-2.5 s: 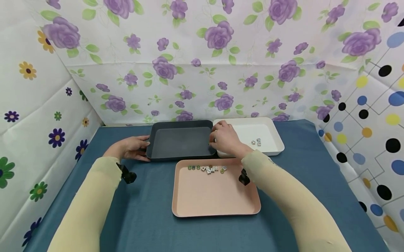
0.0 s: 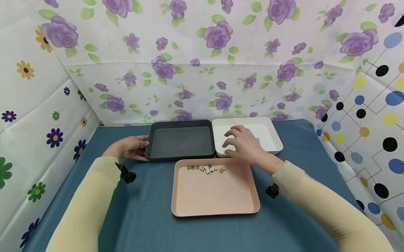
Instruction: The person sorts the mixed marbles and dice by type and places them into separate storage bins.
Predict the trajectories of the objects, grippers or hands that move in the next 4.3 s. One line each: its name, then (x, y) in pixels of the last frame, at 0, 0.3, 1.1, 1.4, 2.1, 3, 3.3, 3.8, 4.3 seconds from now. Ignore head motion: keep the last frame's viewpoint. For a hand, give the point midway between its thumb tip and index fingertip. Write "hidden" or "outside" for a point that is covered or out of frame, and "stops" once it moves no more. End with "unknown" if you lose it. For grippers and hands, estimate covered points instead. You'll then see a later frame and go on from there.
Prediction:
yellow-green marble: (221, 172) (221, 172) (221, 172) (221, 172) (222, 174) (222, 167) (223, 160) (219, 151) (215, 142)
right hand: (222, 149) (222, 152) (220, 167) (219, 168) (221, 169) (221, 165) (222, 159) (218, 150) (215, 142)

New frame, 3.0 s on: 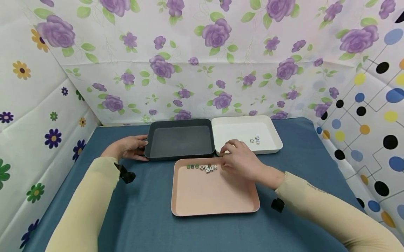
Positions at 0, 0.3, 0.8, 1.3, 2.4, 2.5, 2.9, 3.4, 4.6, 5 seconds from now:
yellow-green marble: (222, 167) (222, 160) (219, 150) (215, 141) (212, 130) (211, 131) (207, 135) (206, 139) (210, 150) (210, 150)
right hand: (220, 164) (221, 158) (217, 149) (214, 141) (210, 131) (209, 132) (206, 135) (204, 138) (208, 135) (213, 135)

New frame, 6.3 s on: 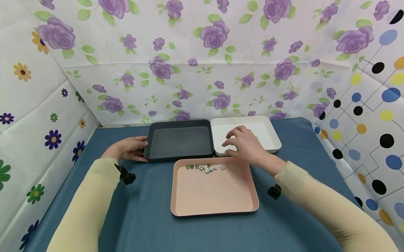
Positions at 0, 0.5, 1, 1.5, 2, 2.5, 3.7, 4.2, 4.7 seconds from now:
white die with blue pips: (223, 167) (223, 167) (223, 167) (223, 168) (225, 174) (227, 176) (230, 154) (235, 143) (241, 134)
right hand: (223, 149) (222, 158) (223, 164) (221, 165) (224, 171) (225, 173) (230, 153) (234, 144) (241, 135)

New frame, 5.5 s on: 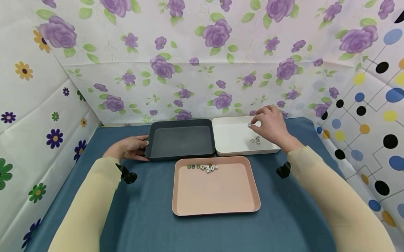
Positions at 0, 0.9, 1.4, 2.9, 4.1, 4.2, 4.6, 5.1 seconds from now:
white die with blue pips: (249, 125) (249, 131) (248, 135) (252, 136) stops
right hand: (248, 127) (247, 132) (246, 135) (242, 127) (224, 142) (222, 143) (217, 153) (215, 164)

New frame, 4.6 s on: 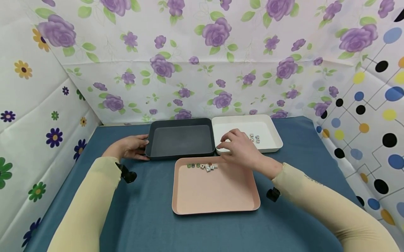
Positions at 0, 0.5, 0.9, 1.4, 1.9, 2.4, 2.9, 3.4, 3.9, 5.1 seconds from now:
white die with red and blue pips: (216, 166) (216, 166) (216, 167) (218, 171) (220, 176) (220, 173) (227, 155) (234, 137) (239, 128) (246, 130)
right hand: (217, 152) (214, 163) (214, 166) (216, 171) (218, 174) (218, 170) (226, 154) (233, 137) (237, 129) (243, 131)

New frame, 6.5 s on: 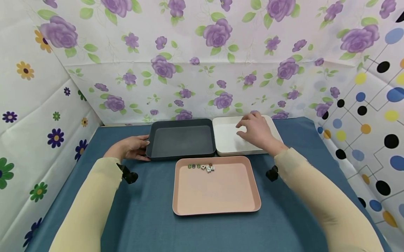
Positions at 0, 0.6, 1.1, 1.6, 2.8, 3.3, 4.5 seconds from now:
right hand: (235, 131) (223, 138) (216, 147) (211, 159) (213, 167) (212, 172) (216, 163)

